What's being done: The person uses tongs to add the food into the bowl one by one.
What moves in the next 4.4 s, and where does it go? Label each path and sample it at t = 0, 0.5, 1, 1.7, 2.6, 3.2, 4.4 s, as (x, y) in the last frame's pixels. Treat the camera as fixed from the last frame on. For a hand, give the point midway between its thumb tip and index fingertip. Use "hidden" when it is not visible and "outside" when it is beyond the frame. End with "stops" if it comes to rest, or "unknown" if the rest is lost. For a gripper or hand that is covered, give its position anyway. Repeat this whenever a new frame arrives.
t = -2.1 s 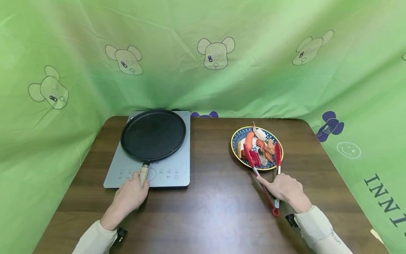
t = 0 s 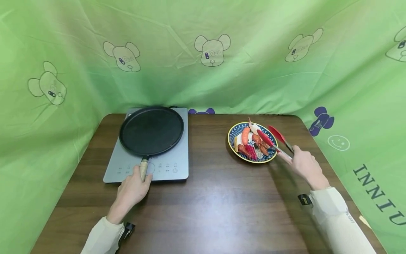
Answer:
red-tipped metal tongs: (281, 147) (272, 144) (269, 140) (271, 138) (268, 136) (248, 134) (204, 138)
white shrimp sushi with red tail: (254, 128) (254, 128) (256, 127) (257, 124) (252, 118) (229, 116) (183, 123)
right hand: (292, 154) (284, 147) (280, 145) (281, 143) (278, 144) (258, 143) (212, 145)

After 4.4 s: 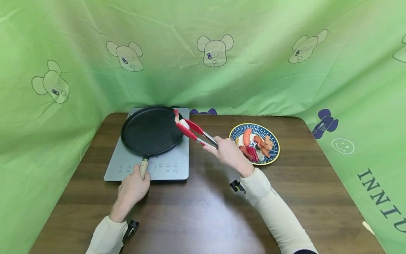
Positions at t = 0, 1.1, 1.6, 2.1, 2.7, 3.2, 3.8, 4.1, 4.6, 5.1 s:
red-tipped metal tongs: (204, 138) (178, 142) (170, 142) (166, 140) (163, 139) (166, 137) (189, 137) (204, 136) (227, 139) (248, 140)
white shrimp sushi with red tail: (183, 123) (160, 133) (153, 133) (149, 132) stops
right hand: (213, 146) (189, 151) (182, 151) (177, 148) (173, 147) (176, 145) (199, 144) (213, 144) (238, 148) (259, 146)

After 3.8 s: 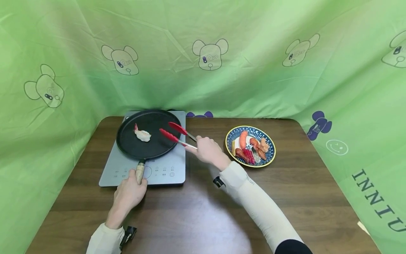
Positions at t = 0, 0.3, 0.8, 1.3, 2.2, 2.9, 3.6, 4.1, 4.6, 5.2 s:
red-tipped metal tongs: (186, 140) (200, 139) (224, 141) (244, 142) (255, 149) (254, 147) (255, 149) (256, 149) (258, 145) (260, 145)
orange-pink sausage: (243, 139) (243, 139) (243, 139) (243, 139) (243, 139) (243, 138) (242, 138) (241, 137) (244, 133) (245, 127)
right hand: (195, 147) (209, 146) (234, 150) (255, 148) (265, 159) (263, 147) (264, 154) (264, 152) (267, 153) (268, 154)

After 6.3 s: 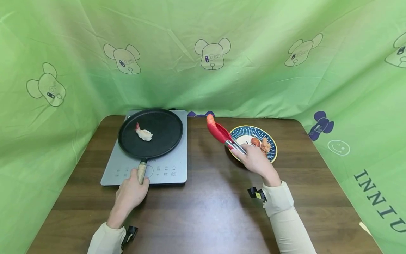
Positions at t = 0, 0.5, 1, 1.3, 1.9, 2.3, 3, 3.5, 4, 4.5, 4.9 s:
red-tipped metal tongs: (232, 143) (215, 143) (205, 140) (201, 140) (191, 138) (185, 139) (181, 139) (178, 139) (176, 138) (174, 137) (172, 136)
orange-pink sausage: (212, 122) (194, 122) (182, 121) (178, 121) (168, 123) (165, 125) (162, 129) (160, 130) (159, 129) (158, 128) (156, 127)
right hand: (240, 154) (223, 153) (211, 149) (208, 148) (199, 148) (195, 147) (191, 148) (187, 148) (185, 146) (182, 144) (180, 143)

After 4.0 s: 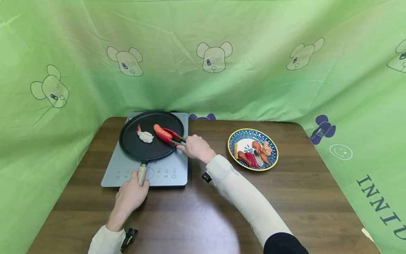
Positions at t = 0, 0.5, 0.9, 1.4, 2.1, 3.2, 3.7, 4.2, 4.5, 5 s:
red-tipped metal tongs: (177, 140) (175, 139) (173, 138) (171, 135) (169, 133) (174, 132) (187, 135) (215, 139) (226, 141) (248, 142)
right hand: (186, 148) (183, 146) (181, 145) (179, 143) (176, 141) (182, 140) (197, 143) (225, 150) (237, 152) (257, 150)

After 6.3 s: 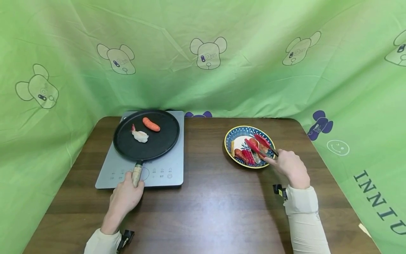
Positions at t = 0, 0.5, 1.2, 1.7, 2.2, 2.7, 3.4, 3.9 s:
red-tipped metal tongs: (267, 152) (269, 153) (277, 155) (278, 155) (279, 152) (277, 148) (273, 141) (259, 140)
golden fried chicken piece: (263, 146) (263, 146) (263, 145) (264, 146) (263, 141) (258, 132) (253, 121) (237, 117)
right hand: (275, 159) (278, 162) (287, 167) (288, 166) (288, 162) (285, 157) (280, 152) (265, 150)

